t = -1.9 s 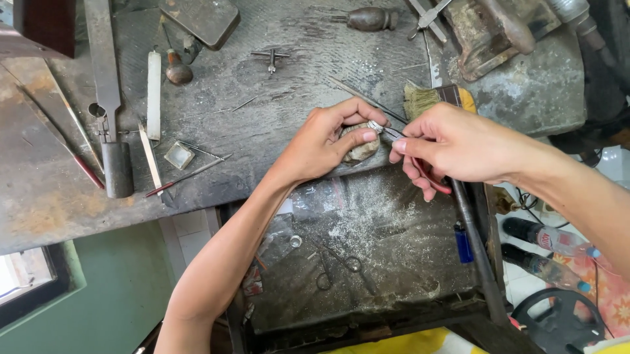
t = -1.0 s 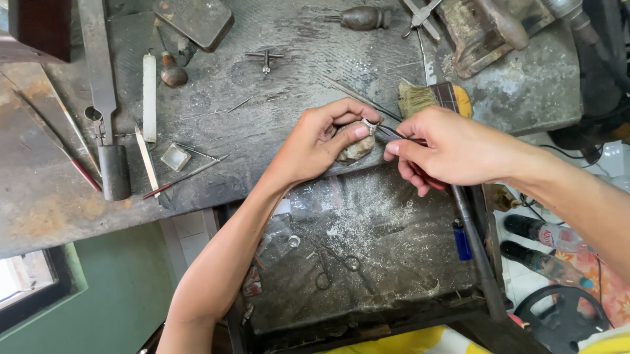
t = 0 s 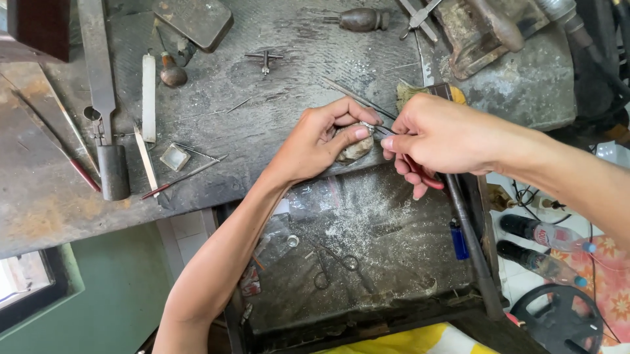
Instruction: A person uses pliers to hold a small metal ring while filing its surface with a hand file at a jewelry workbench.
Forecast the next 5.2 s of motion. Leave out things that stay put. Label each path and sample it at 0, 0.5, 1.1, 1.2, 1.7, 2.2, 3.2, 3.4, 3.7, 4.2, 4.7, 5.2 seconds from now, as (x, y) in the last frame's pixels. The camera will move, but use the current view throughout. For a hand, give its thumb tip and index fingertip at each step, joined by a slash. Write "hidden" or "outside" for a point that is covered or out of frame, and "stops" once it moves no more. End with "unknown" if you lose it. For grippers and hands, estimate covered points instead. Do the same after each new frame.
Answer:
right hand: (383, 146)/(406, 177) (390, 145)/(394, 173) (396, 144)/(404, 176) (397, 146)/(403, 176) (383, 147)/(409, 174) (383, 147)/(397, 172) (405, 151)/(412, 180) (399, 152)/(399, 180) (394, 150)/(395, 178) (393, 146)/(393, 173) (394, 142)/(400, 176) (394, 140)/(394, 167)

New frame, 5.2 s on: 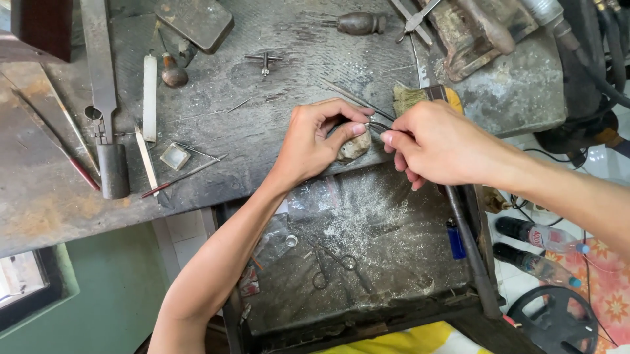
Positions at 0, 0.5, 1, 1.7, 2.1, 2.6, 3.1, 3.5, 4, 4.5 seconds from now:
right hand: (392, 138)/(392, 164) (392, 138)/(394, 163) (395, 141)/(397, 172) (396, 141)/(400, 172) (392, 139)/(393, 167) (393, 141)/(395, 162) (393, 139)/(396, 163) (392, 139)/(400, 170) stops

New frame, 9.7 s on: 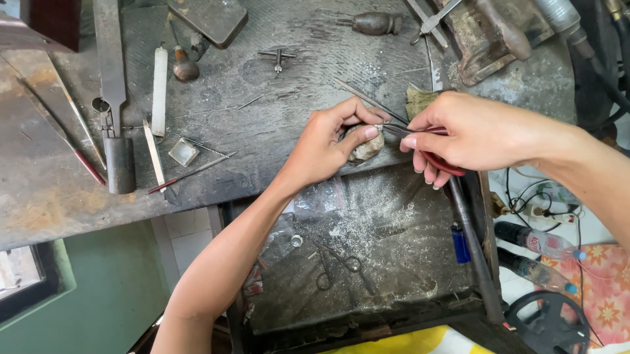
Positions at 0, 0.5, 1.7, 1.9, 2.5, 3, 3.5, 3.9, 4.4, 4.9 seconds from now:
right hand: (401, 141)/(425, 177) (400, 141)/(425, 176) (396, 142)/(416, 169) (406, 138)/(410, 164) (398, 145)/(421, 182) (398, 149)/(416, 182) (397, 147)/(416, 180) (395, 143)/(421, 174) (410, 147)/(426, 182) (400, 146)/(418, 181)

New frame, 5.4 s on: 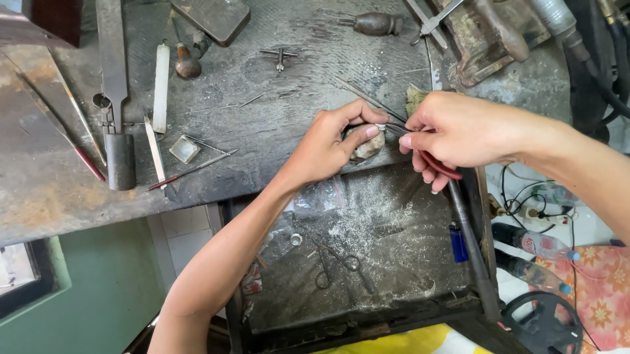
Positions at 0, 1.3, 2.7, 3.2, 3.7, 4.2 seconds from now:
small silver ring: (380, 127) (382, 127) (378, 102) stops
red-handled pliers: (421, 142) (420, 144) (414, 113) (416, 116) (417, 117) (417, 121)
left hand: (375, 129)/(382, 126) (378, 129)/(383, 126) (374, 112)/(374, 91) (374, 113)/(373, 88) (377, 113)/(375, 85) (378, 115)/(371, 76)
right hand: (399, 143)/(423, 172) (405, 140)/(409, 166) (385, 106)/(385, 91) (385, 106)/(383, 90) (385, 108)/(384, 91) (384, 112)/(385, 100)

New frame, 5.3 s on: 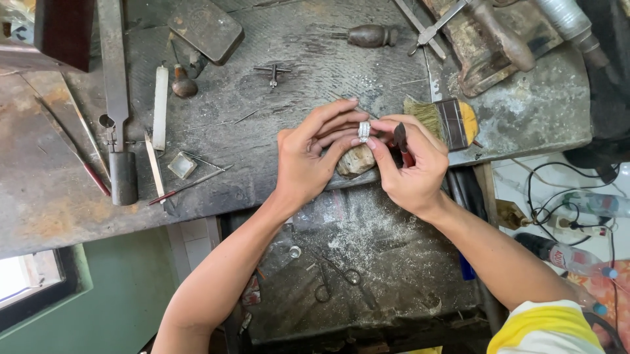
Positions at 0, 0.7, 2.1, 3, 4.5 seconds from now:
small silver ring: (364, 131) (364, 126) (361, 200) hidden (324, 193)
red-handled pliers: (404, 148) (422, 121) (433, 103) stops
yellow-handled paintbrush: (446, 123) (446, 123) (414, 178) (384, 205) (404, 198)
left hand: (360, 136)/(354, 99) (362, 139)/(359, 116) (364, 212)/(360, 176) (357, 220)/(352, 228) (334, 204)/(327, 178)
right hand: (369, 132)/(372, 122) (422, 113)/(406, 93) (406, 188)/(433, 154) (390, 209)/(401, 199) (404, 206)/(414, 198)

